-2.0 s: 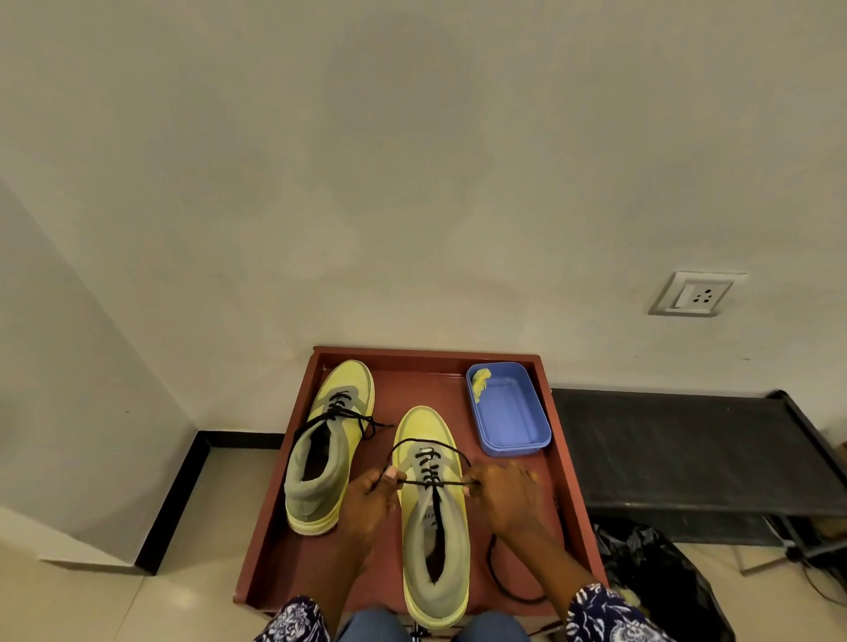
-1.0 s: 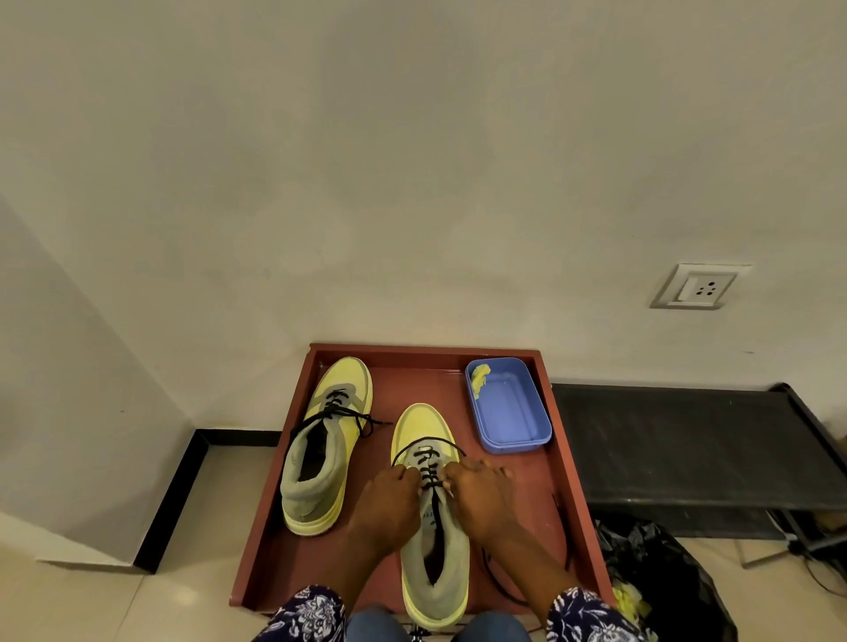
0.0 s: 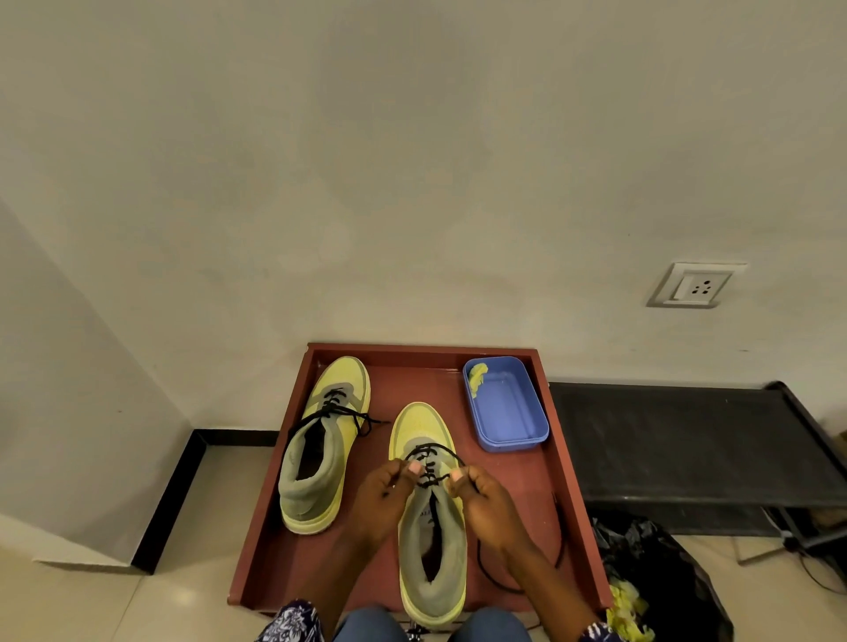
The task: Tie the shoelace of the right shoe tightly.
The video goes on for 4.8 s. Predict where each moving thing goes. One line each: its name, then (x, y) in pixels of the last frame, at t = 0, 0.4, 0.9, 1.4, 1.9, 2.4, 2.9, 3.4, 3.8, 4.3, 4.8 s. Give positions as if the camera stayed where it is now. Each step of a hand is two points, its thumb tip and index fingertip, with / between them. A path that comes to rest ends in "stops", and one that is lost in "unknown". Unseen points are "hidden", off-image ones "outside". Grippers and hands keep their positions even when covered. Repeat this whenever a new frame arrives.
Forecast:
black shoelace: (431, 479) (429, 469) (426, 463) (430, 461) (432, 458) (426, 467) (427, 466) (429, 466) (431, 465) (430, 467) (429, 476)
left hand: (420, 461)/(422, 483) (409, 464)/(418, 467) (413, 469)/(417, 452) (422, 465)/(426, 463) (429, 465)/(431, 463) (413, 460)/(413, 470) (426, 465)/(428, 476) (427, 476)/(426, 483) (440, 469)/(425, 484) (428, 482)/(426, 482) (419, 486)/(414, 487)
right hand: (451, 472)/(448, 494) (444, 471)/(431, 466) (440, 467)/(423, 450) (436, 467)/(442, 454) (431, 464)/(429, 463) (430, 475)/(428, 470) (432, 472)/(430, 467) (435, 468)/(430, 463) (439, 471)/(432, 464) (436, 472)/(431, 466) (446, 472)/(443, 476)

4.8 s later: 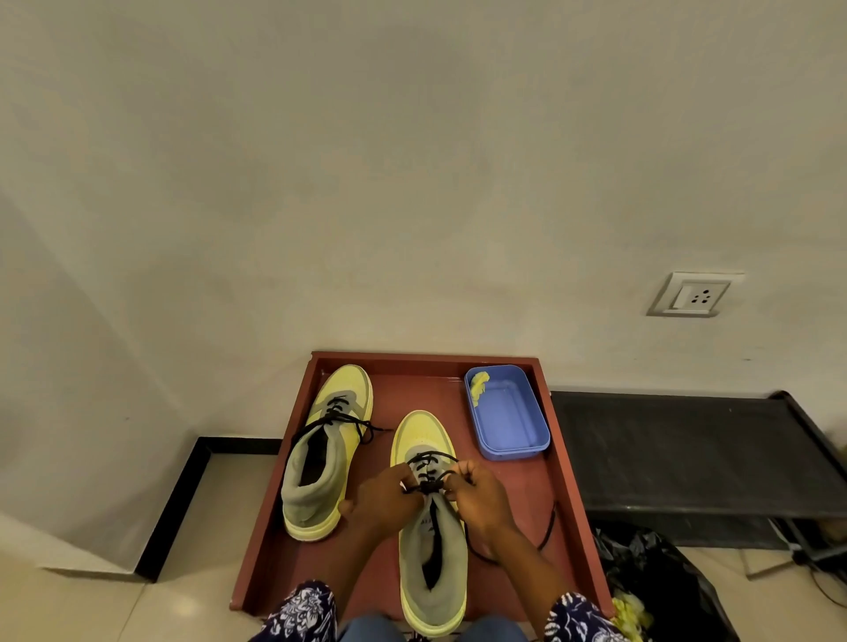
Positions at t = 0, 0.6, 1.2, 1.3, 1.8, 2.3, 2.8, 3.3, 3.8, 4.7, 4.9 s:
left hand: (420, 493)/(414, 494) (404, 482)/(400, 478) (410, 488)/(410, 490) (405, 492)/(412, 492) (413, 498)/(415, 504) (407, 488)/(408, 497) (408, 470)/(404, 495) (399, 470)/(386, 496) (396, 468)/(386, 493) (394, 469)/(376, 486) (392, 473)/(372, 494)
right hand: (447, 480)/(443, 483) (459, 489)/(452, 491) (449, 484)/(451, 493) (455, 482)/(455, 490) (462, 501)/(443, 483) (450, 475)/(447, 488) (463, 478)/(452, 469) (464, 458)/(465, 484) (469, 456)/(479, 482) (468, 473)/(482, 491) (479, 474)/(490, 492)

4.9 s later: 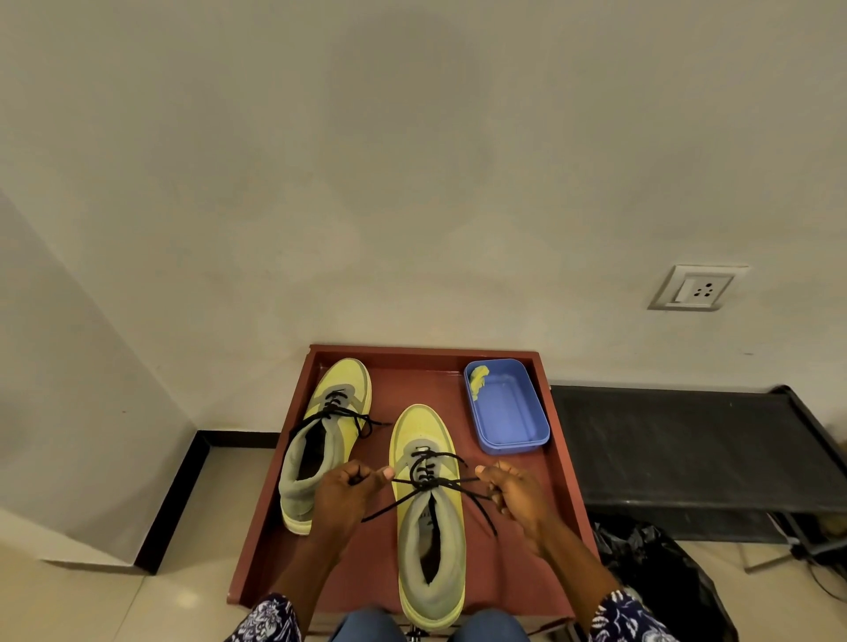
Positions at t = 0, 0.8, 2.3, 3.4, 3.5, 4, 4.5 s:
left hand: (390, 468)/(370, 489) (384, 471)/(359, 495) (404, 479)/(394, 500) (407, 508)/(404, 499) (406, 502)/(400, 505) (427, 521)/(402, 498) (405, 504)/(402, 524)
right hand: (478, 468)/(488, 486) (481, 465)/(485, 481) (474, 487)/(476, 501) (454, 490)/(448, 495) (454, 489)/(448, 495) (436, 521)/(465, 485) (442, 504)/(458, 486)

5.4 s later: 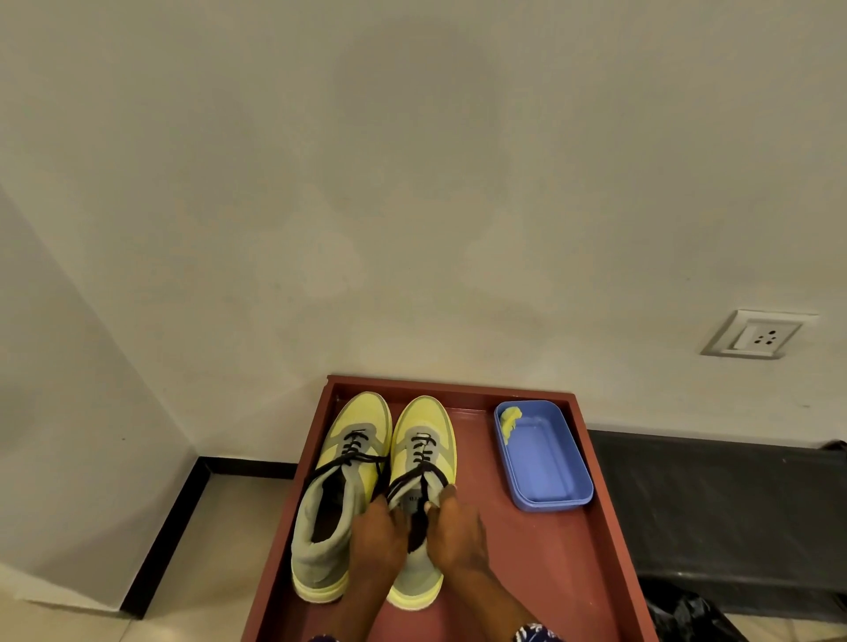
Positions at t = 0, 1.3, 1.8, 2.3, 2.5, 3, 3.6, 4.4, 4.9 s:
yellow and grey sneaker: (421, 499) (421, 501) (446, 497) (552, 471) (611, 474) (741, 499) (764, 522) (730, 517) (731, 519)
yellow and grey sneaker: (340, 494) (353, 498) (372, 499) (474, 469) (536, 472) (666, 492) (692, 513) (669, 508) (672, 512)
black shoelace: (423, 467) (426, 464) (444, 456) (549, 427) (611, 428) (741, 454) (765, 487) (732, 489) (736, 489)
left hand: (391, 502)/(390, 510) (327, 532)/(323, 534) (351, 535)/(353, 535) (454, 506)/(461, 516) (514, 507)/(530, 523) (650, 528)/(665, 539) (683, 552)/(700, 565) (672, 551)/(684, 558) (681, 539)/(688, 568)
right hand: (436, 505)/(446, 485) (433, 527)/(440, 515) (464, 516)/(469, 505) (575, 491)/(574, 484) (637, 496)/(636, 490) (784, 528)/(777, 526) (810, 554)/(795, 539) (773, 549)/(763, 530) (766, 545)/(762, 544)

